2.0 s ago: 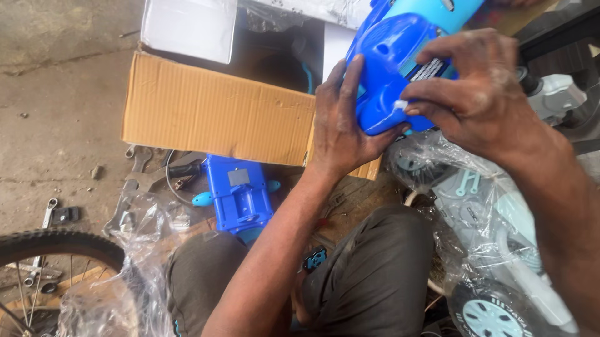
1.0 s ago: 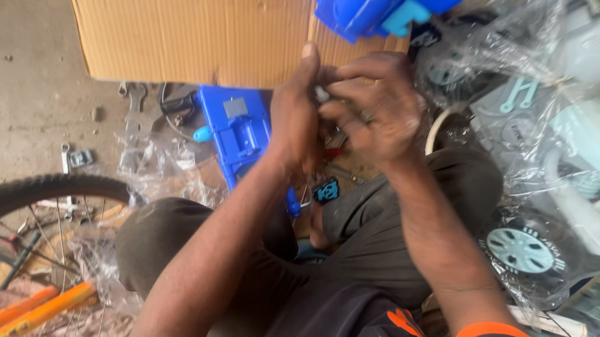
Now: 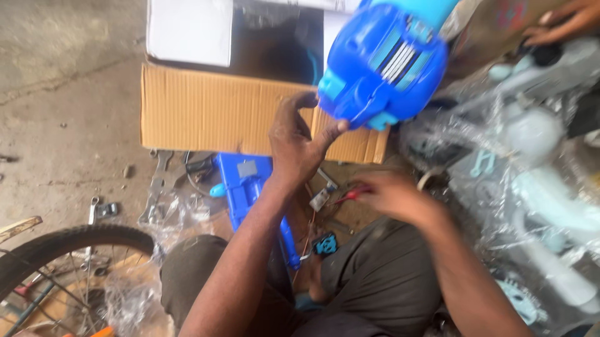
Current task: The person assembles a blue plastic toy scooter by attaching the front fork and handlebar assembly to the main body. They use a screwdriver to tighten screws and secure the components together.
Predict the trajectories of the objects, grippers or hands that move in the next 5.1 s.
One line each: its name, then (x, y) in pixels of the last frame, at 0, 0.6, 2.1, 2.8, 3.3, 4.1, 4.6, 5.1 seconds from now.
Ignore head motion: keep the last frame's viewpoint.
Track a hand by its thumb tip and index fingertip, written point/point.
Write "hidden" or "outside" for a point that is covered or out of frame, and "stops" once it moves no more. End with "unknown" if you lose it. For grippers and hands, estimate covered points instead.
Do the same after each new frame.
blue toy scooter body with light blue seat: (392, 47) (398, 27) (391, 37) (422, 9) (403, 44) (407, 38) (401, 35) (401, 35)
red-handled screwdriver: (349, 196) (508, 63) (415, 51) (457, 90) (494, 125) (505, 267) (381, 294) (328, 306)
small white plastic bushing: hidden hidden hidden hidden hidden hidden (321, 150) (348, 166)
left hand: (344, 124)/(311, 99) (363, 125)/(326, 95) (366, 129)/(336, 110) (364, 133)/(347, 108) (366, 137)/(336, 121) (362, 137)/(329, 108) (289, 117)/(334, 130) (334, 159)/(363, 132)
right hand: (357, 197)/(351, 180) outside outside (338, 103)/(351, 84) (592, 61)/outside (578, 257)/(567, 243) (325, 306)/(319, 288) (343, 167)/(348, 153)

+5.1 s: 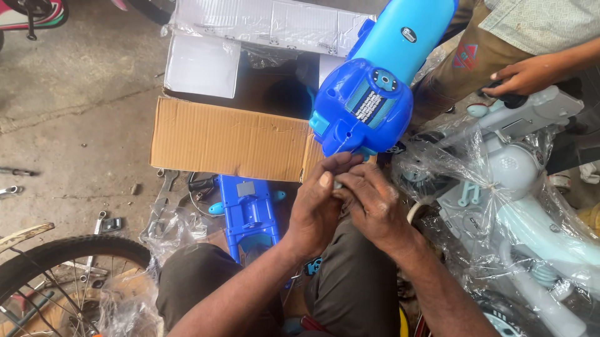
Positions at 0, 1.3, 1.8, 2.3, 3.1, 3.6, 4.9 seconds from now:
blue toy scooter body with light blue seat: (380, 77) (377, 77) (376, 78) (372, 79) (378, 83) (377, 84) (381, 89)
small white plastic bushing: (337, 184) (352, 132) (355, 132) (355, 135) hidden hidden (358, 142)
left hand: (323, 175)/(350, 156) (336, 123)/(346, 153) (337, 126)/(350, 159) (341, 127)/(335, 139) (360, 129)/(339, 140) (352, 127)/(338, 138) (343, 120)/(334, 132)
right hand: (334, 186)/(338, 173) (363, 132)/(367, 123) (368, 135)/(370, 126) (367, 139)/(367, 129) (375, 145)/(364, 132) (371, 146)/(358, 133) (369, 160)/(370, 153)

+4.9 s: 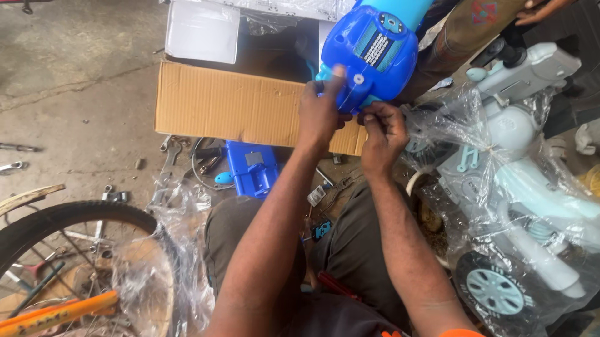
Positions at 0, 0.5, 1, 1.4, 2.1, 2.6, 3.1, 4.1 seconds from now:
blue toy scooter body with light blue seat: (380, 37) (369, 109) (361, 96) stops
red-handled screwdriver: (339, 288) (339, 288) (339, 288) (319, 279) (309, 249) stops
left hand: (344, 69)/(335, 88) (353, 95)/(336, 102) (298, 90)/(284, 99) (278, 100)/(261, 107) (286, 174)/(284, 171) (359, 164)/(351, 156) (300, 146)/(296, 148) (260, 163)/(257, 165)
right hand: (369, 115)/(370, 107) (327, 185)/(322, 182) (315, 218)/(319, 211) (319, 274)/(314, 263) (283, 202)/(281, 195) (339, 189)/(348, 192) (290, 181)/(292, 179) (255, 197)/(256, 191)

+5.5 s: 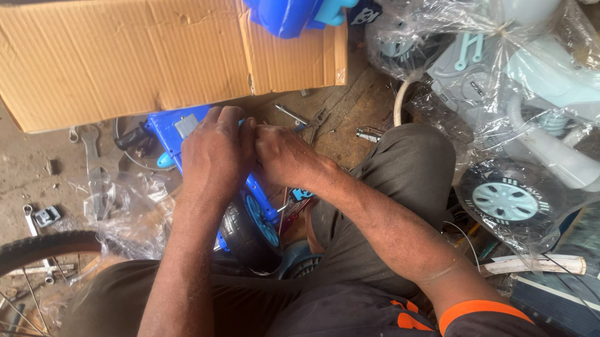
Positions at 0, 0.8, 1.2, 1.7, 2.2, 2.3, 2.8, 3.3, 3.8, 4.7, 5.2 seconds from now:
blue toy scooter body with light blue seat: (295, 13) (295, 13) outside outside outside outside outside (302, 5) outside (313, 16) (320, 7)
small white plastic bushing: outside outside outside outside outside hidden hidden hidden hidden (360, 33) (357, 23)
left hand: (252, 121)/(241, 117) (248, 73)/(232, 58) (289, 38)/outside outside (319, 7)/outside outside (319, 1)/outside (324, 15)/outside (327, 19)/outside (301, 19)/outside (296, 37)/outside
right hand: (250, 154)/(254, 147) (266, 132)/(259, 125) outside outside outside outside outside outside (301, 2)/outside (370, 27)/(360, 15) (371, 12)/(361, 12)

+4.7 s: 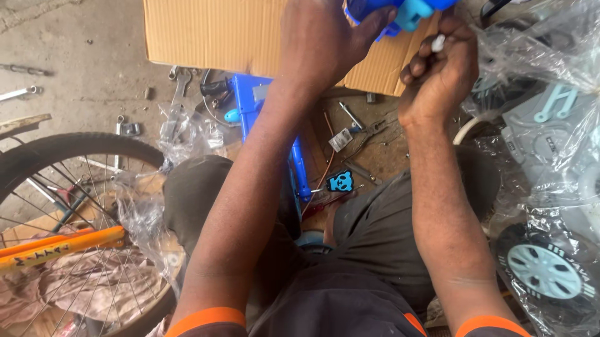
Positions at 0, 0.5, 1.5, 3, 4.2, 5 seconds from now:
blue toy scooter body with light blue seat: (398, 11) (407, 3) outside stops
blue front fork and handlebar assembly with wheel: (267, 122) (267, 122) (268, 124) (255, 138) (251, 137) (252, 132)
small white plastic bushing: (438, 43) (437, 32) (391, 69) hidden hidden (284, 108)
left hand: (388, 15)/outside (379, 30)/outside (253, 117)/(251, 116) (251, 133)/(249, 127) (217, 105)/(232, 123) (231, 101)/(227, 110)
right hand: (450, 42)/(443, 29) (455, 27)/(445, 25) (392, 67)/(392, 64) (263, 126)/(261, 113) (265, 134)/(260, 120) (276, 109)/(271, 105)

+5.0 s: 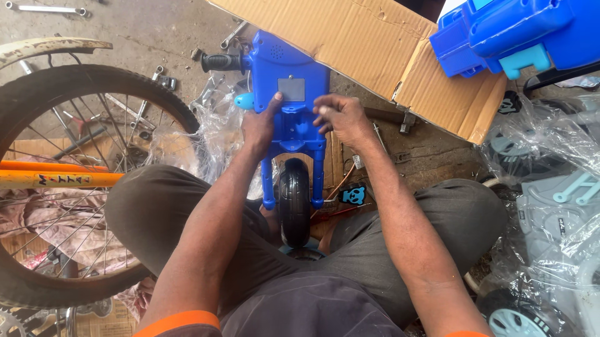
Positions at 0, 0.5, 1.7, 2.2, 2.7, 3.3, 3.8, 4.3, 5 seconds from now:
small white plastic bushing: (323, 110) (311, 104) (294, 121) (297, 116) (296, 116) (299, 114) (300, 112) (301, 112) (297, 108)
left hand: (283, 89)/(272, 95) (284, 89)/(274, 97) (285, 89)/(280, 108) (286, 90)/(279, 111) (287, 89)/(277, 105) (288, 88)/(277, 100) (291, 86)/(283, 104) stops
right hand: (320, 109)/(315, 104) (306, 101)/(307, 98) (287, 118)/(293, 113) (286, 117)/(294, 113) (291, 109)/(297, 110) (295, 109)/(296, 110) (294, 111)/(300, 105) (291, 111)/(297, 107) (289, 104)/(297, 100)

